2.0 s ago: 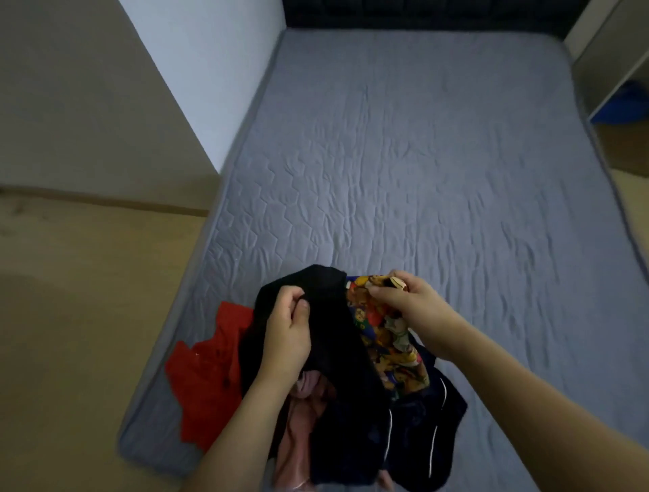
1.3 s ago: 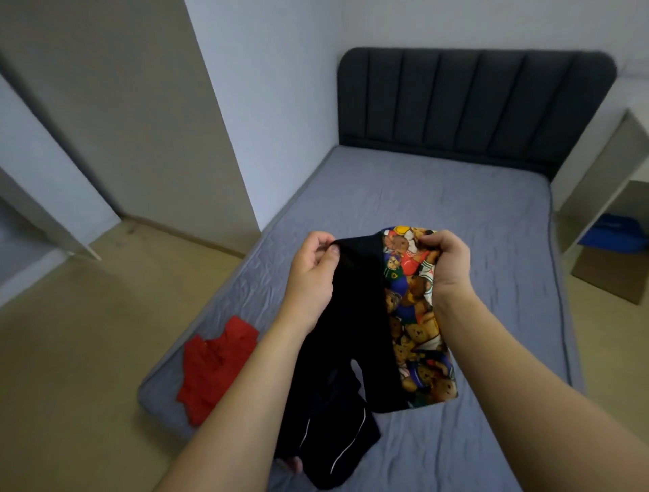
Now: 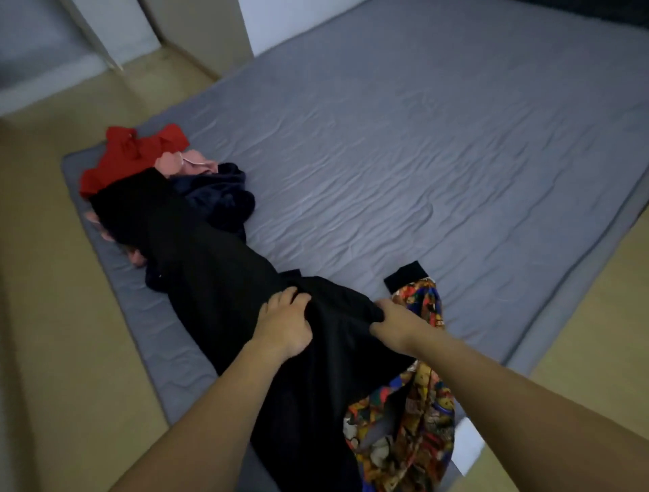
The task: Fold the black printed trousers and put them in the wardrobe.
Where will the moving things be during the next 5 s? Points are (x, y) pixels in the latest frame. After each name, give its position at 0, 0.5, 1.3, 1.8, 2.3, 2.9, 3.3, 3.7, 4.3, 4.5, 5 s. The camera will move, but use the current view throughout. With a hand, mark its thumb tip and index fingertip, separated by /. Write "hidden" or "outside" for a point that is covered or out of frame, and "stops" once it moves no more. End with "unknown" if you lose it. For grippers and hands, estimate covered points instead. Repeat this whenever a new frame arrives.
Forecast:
black garment with teddy bear print: (319, 355) (303, 398) (314, 391) (407, 250) (415, 217) (399, 231) (400, 260) (427, 271) (430, 258) (421, 259) (419, 262)
left hand: (303, 319)/(308, 291) (285, 391)/(277, 392) (282, 323)/(279, 311) (356, 123)/(359, 126) (408, 187)/(393, 178) (395, 273)/(388, 248) (370, 308)/(357, 301) (461, 355)/(458, 351) (400, 292)/(402, 299) (376, 296)/(372, 299) (341, 271)/(341, 268)
right hand: (369, 325)/(369, 313) (329, 348)/(329, 337) (360, 400)/(373, 372) (461, 192)/(470, 175) (428, 192)/(434, 174) (424, 239)/(423, 223) (431, 293)/(424, 273) (486, 324)/(467, 307) (465, 322)/(456, 277) (462, 291)/(457, 285) (456, 333)/(433, 287)

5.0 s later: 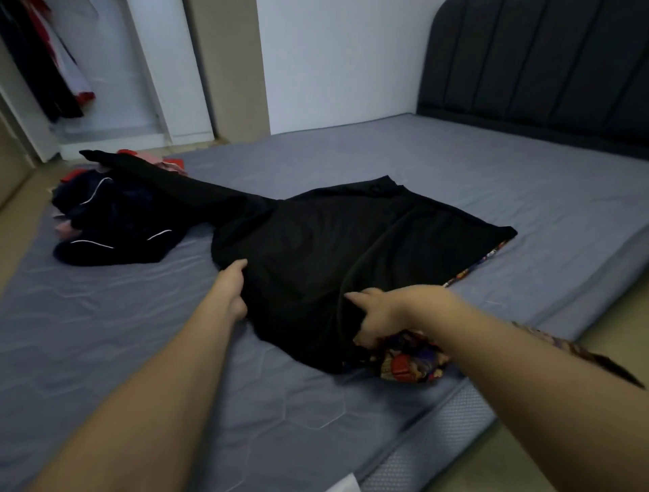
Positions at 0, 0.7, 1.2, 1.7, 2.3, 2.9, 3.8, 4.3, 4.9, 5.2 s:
black garment with teddy bear print: (340, 259) (217, 260) (263, 241) (357, 280) (365, 260) (349, 270) (327, 255) (313, 293) (312, 294) (305, 293)
left hand: (251, 257)/(259, 265) (36, 279)/(65, 275) (206, 67)/(199, 79) (354, 235)/(351, 233) (262, 271)/(275, 272) (200, 237)/(188, 244) (130, 244)/(142, 252) (148, 409)/(143, 434) (208, 257)/(213, 272) (132, 231)/(124, 216)
right hand: (364, 344)/(353, 293) (157, 359)/(169, 362) (322, 204)/(308, 223) (449, 260)/(442, 256) (324, 276)/(334, 258) (372, 279)/(389, 263) (281, 285)/(291, 302) (228, 309)/(233, 304) (233, 292)/(246, 270) (231, 291)/(242, 272)

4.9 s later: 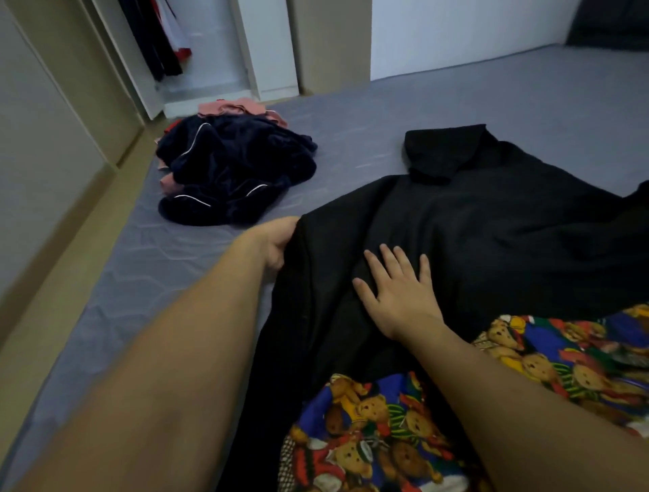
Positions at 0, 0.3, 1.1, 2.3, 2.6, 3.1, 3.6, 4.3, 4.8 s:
black garment with teddy bear print: (472, 294) (464, 293) (462, 279) (475, 189) (517, 219) (518, 276) (625, 271) hidden hidden
left hand: (325, 227)/(331, 247) (242, 187)/(233, 167) (408, 192)/(403, 157) (440, 124)/(427, 112) (482, 196)/(456, 185) (483, 213)/(448, 201) outside/(554, 449) unknown
right hand: (357, 277)/(368, 248) (357, 277)/(364, 249) (483, 207)/(483, 188) (490, 172)/(496, 170) (492, 167)/(496, 167) (534, 195)/(519, 172) outside outside unknown

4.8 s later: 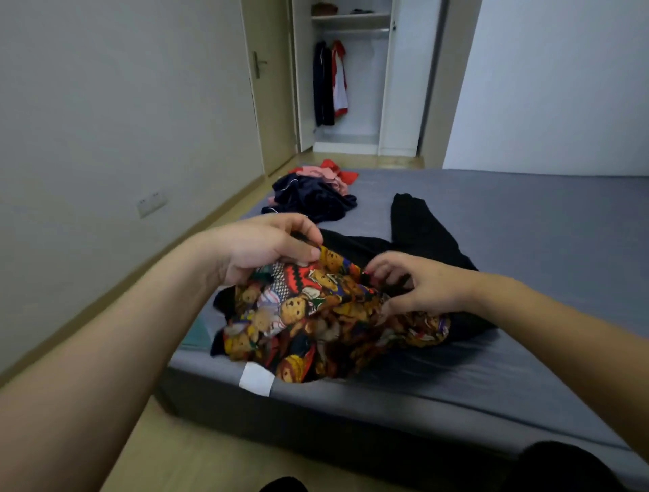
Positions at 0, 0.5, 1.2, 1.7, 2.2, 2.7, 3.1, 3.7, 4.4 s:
black garment with teddy bear print: (360, 289) (335, 284) (352, 268) (376, 287) (388, 293) (370, 301) (373, 299) (378, 307) (382, 300)
left hand: (319, 260)/(324, 246) (257, 238)/(256, 227) (288, 77)/(287, 74) (369, 140)/(377, 138) (426, 184)/(414, 189) (407, 295)/(390, 299) (390, 297)/(385, 307) (444, 317)/(444, 307) (442, 288)/(452, 285)
right hand: (380, 312)/(366, 282) (375, 275)/(362, 249) (382, 131)/(362, 131) (424, 150)/(414, 165) (451, 234)/(450, 241) (453, 326)/(457, 331) (451, 385)/(452, 387) (486, 332)/(506, 340) (453, 345)/(457, 322)

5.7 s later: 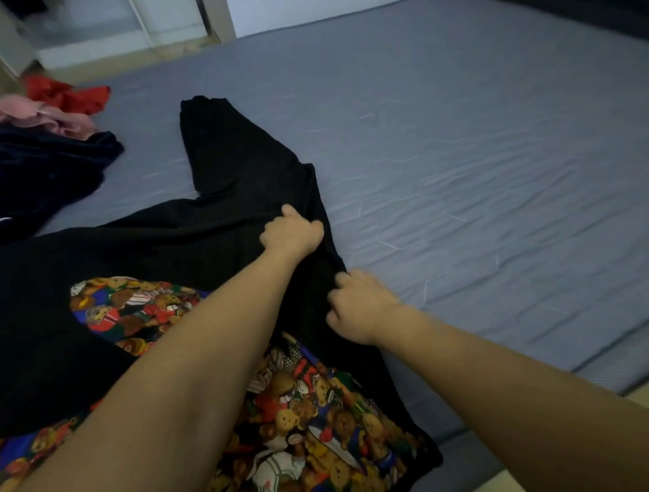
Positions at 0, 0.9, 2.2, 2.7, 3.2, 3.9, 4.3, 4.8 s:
black garment with teddy bear print: (208, 325) (220, 284) (184, 318) (161, 357) (187, 330) (209, 320) (211, 304) (212, 301)
left hand: (314, 224)/(286, 213) (292, 169)/(287, 172) (280, 208)/(264, 182) (118, 256)/(106, 252) (275, 232)/(244, 219) (291, 212)/(269, 194) (306, 202)/(294, 197) (296, 190)/(282, 184)
right hand: (327, 310)/(337, 299) (314, 317)/(316, 274) (318, 332)/(320, 295) (255, 306)/(256, 322) (377, 401)/(383, 411) (337, 307)/(356, 316) (362, 318)/(365, 313) (321, 356)/(330, 302)

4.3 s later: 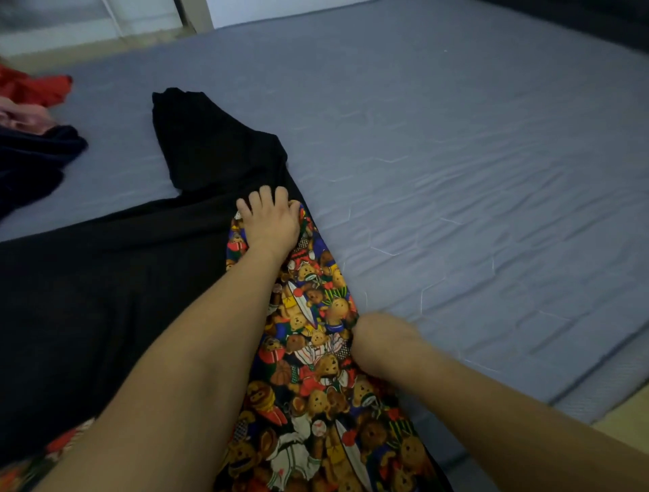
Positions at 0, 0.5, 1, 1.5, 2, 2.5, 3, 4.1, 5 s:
black garment with teddy bear print: (188, 320) (189, 317) (180, 322) (158, 369) (134, 383) (178, 285) (200, 260) (140, 339) (126, 403)
left hand: (293, 204)/(280, 198) (281, 191)/(266, 184) (281, 183)/(271, 175) (304, 309)/(281, 268) (268, 307)/(264, 273) (231, 177)/(204, 159) (191, 104)/(192, 116) (294, 263)/(300, 257) (246, 391)/(226, 393)
right hand: (356, 330)/(358, 324) (313, 374)/(321, 313) (313, 374)/(322, 314) (358, 469)/(349, 374) (323, 327)/(324, 301) (249, 202)/(261, 169) (256, 201)/(258, 173) (329, 203)/(319, 211) (333, 323)/(340, 286)

